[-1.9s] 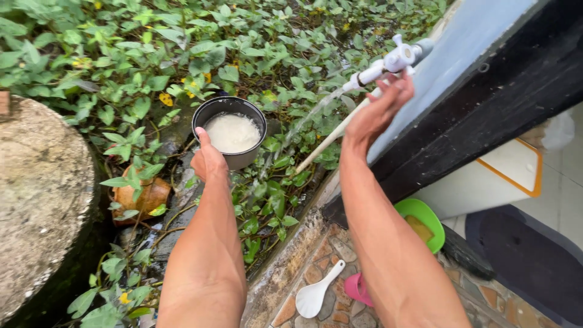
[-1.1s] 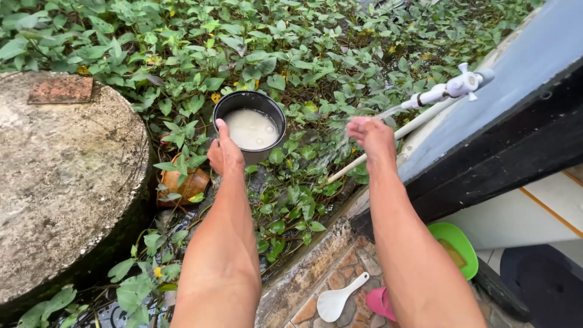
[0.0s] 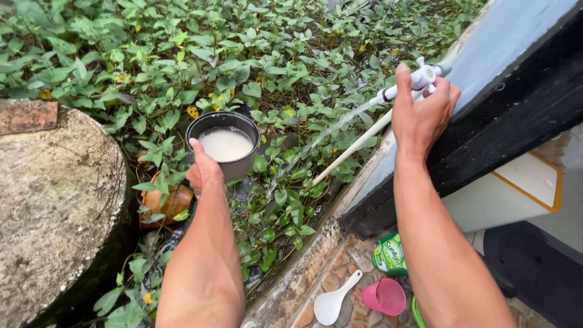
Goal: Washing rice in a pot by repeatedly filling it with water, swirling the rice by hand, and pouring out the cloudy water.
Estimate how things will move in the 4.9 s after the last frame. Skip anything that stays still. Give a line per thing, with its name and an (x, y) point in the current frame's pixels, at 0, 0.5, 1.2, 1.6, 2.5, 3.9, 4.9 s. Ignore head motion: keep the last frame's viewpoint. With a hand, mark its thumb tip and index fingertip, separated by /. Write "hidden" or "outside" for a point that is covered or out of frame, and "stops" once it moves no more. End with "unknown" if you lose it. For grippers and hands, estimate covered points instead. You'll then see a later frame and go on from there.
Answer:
metal rice cooker pot with rice: (223, 145) (228, 125) (208, 149) (221, 141) (253, 182) (249, 159) (239, 156)
white plastic tap handle: (424, 76) (412, 100) (420, 121) (423, 94) stops
left hand: (195, 135)/(205, 165) (190, 123)/(205, 144) (94, 137)/(145, 161) outside/(100, 189) (17, 230)/(190, 211) (74, 218)/(218, 196) (65, 225)/(226, 193)
right hand: (399, 71)/(421, 82) (403, 111)/(411, 94) (433, 134)/(420, 118) (446, 103)/(453, 96) (323, 125)/(365, 99) (275, 99)/(349, 76) (246, 100)/(343, 64)

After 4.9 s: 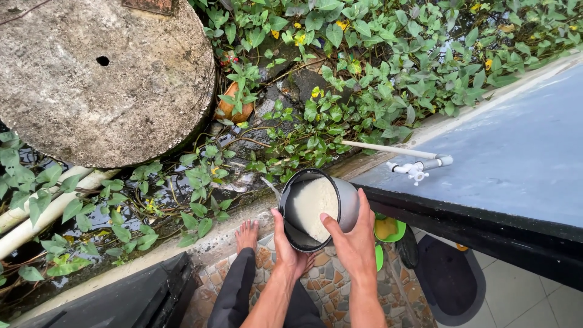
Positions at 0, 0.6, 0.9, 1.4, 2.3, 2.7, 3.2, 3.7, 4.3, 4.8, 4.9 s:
metal rice cooker pot with rice: (316, 210) (323, 212) (322, 215) (343, 218) (361, 219) (351, 217) (351, 216) (350, 221) stops
left hand: (272, 211)/(304, 201) (279, 211)/(293, 205) (288, 214)/(278, 198) (318, 215)/(301, 196) (339, 214)/(313, 198) (327, 213)/(303, 199) (324, 213)/(304, 197) (321, 219)/(302, 201) stops
right hand: (325, 216)/(362, 191) (349, 220)/(362, 192) (350, 228)/(340, 214) (368, 235)/(363, 217) (339, 200)/(349, 208) (353, 200)/(344, 196) (366, 204)/(353, 208) (362, 212)/(349, 205) (354, 211)/(345, 208) (373, 195)/(341, 203) (370, 196)/(340, 203)

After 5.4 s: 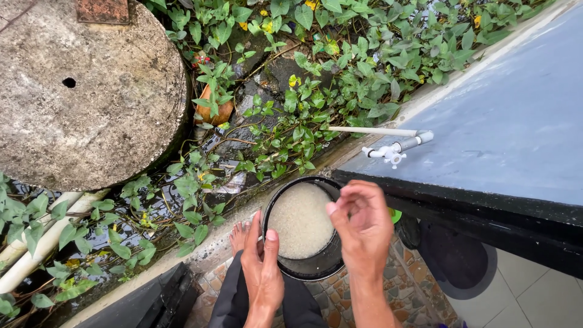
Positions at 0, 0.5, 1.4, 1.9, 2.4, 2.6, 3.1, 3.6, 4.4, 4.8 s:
metal rice cooker pot with rice: (308, 228) (309, 244) (314, 245) (319, 233) (331, 236) (329, 236) (324, 234) (321, 235) (334, 236) (337, 236)
left hand: (271, 232)/(258, 213) (272, 240)/(259, 219) (277, 243)/(262, 222) (281, 236)/(267, 214) (296, 241)/(274, 216) (293, 242)/(272, 217) (289, 242)/(268, 219) (284, 244)/(268, 217) (288, 251)/(285, 217) (286, 254)/(290, 227)
right hand: (329, 207)/(343, 192) (386, 150)/(409, 127) (388, 172)/(376, 142) (368, 209)/(363, 207) (306, 236)/(306, 232) (324, 237)/(320, 226) (373, 226)/(372, 209) (380, 239)/(380, 222) (389, 268)/(382, 205) (396, 269)/(390, 192)

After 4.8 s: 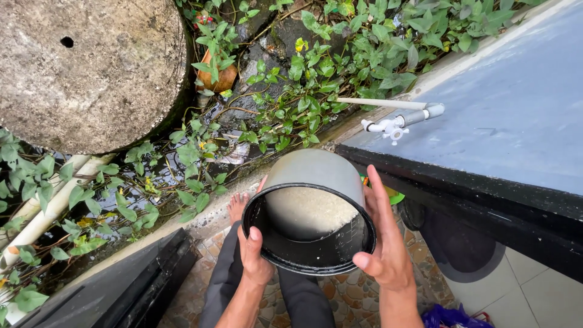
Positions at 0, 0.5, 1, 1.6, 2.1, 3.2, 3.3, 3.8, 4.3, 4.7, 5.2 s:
metal rice cooker pot with rice: (309, 213) (322, 181) (314, 162) (314, 156) (315, 152) (311, 146) (311, 144) (308, 141) (303, 150) stops
left hand: (255, 228)/(266, 200) (251, 194)/(278, 137) (237, 161)/(274, 119) (277, 163)/(266, 114) (260, 189)/(268, 113) (259, 179)/(263, 107) (259, 177)/(263, 105) (264, 163)/(260, 107) (234, 155)/(268, 113) (231, 175)/(250, 126) (238, 193)/(246, 138)
right hand: (359, 255)/(372, 168) (355, 226)/(387, 151) (339, 216)/(385, 131) (337, 212)/(388, 129) (341, 207)/(393, 122) (335, 203)/(398, 117) (335, 202)/(397, 115) (329, 196)/(390, 108) (340, 194)/(377, 105) (380, 171)/(420, 159) (303, 185)/(313, 163)

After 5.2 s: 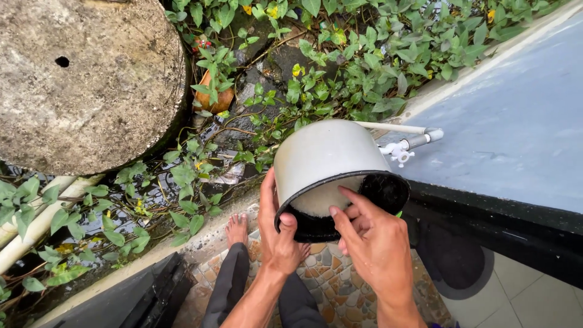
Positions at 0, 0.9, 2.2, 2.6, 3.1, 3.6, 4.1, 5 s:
metal rice cooker pot with rice: (337, 180) (329, 184) (337, 185) (337, 188) (332, 191) (326, 191) (317, 189) (270, 208)
left hand: (284, 222)/(275, 165) (279, 239)/(267, 173) (291, 237)/(272, 178) (289, 241)/(272, 180) (286, 245)/(268, 183) (281, 243)/(263, 184) (275, 236)/(260, 184) (225, 225)/(215, 220)
right hand: (333, 211)/(339, 189) (317, 212)/(327, 230) (328, 211)/(334, 216) (327, 213)/(330, 218) (320, 214)/(327, 231) (314, 211)/(319, 229) (316, 217)/(307, 209) (352, 203)/(344, 188)

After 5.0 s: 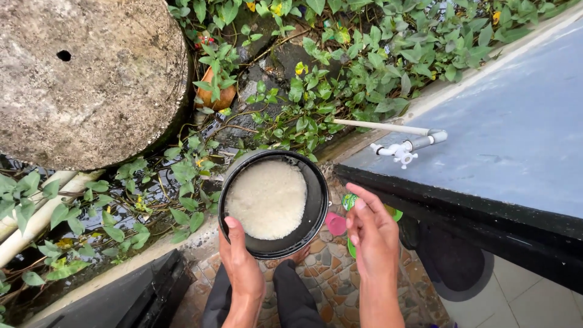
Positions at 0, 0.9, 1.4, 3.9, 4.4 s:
metal rice cooker pot with rice: (274, 205) (306, 188) (336, 151) (355, 115) (350, 107)
white plastic tap handle: (404, 155) (404, 155) (401, 150) (385, 160) (385, 160)
left hand: (230, 221)/(219, 216) (279, 193)/(268, 194) (313, 155)/(304, 161) (352, 127)/(324, 123) (346, 119)/(329, 117)
right hand: (358, 202)/(349, 186) (396, 161)/(422, 144) (391, 157)/(399, 139) unknown

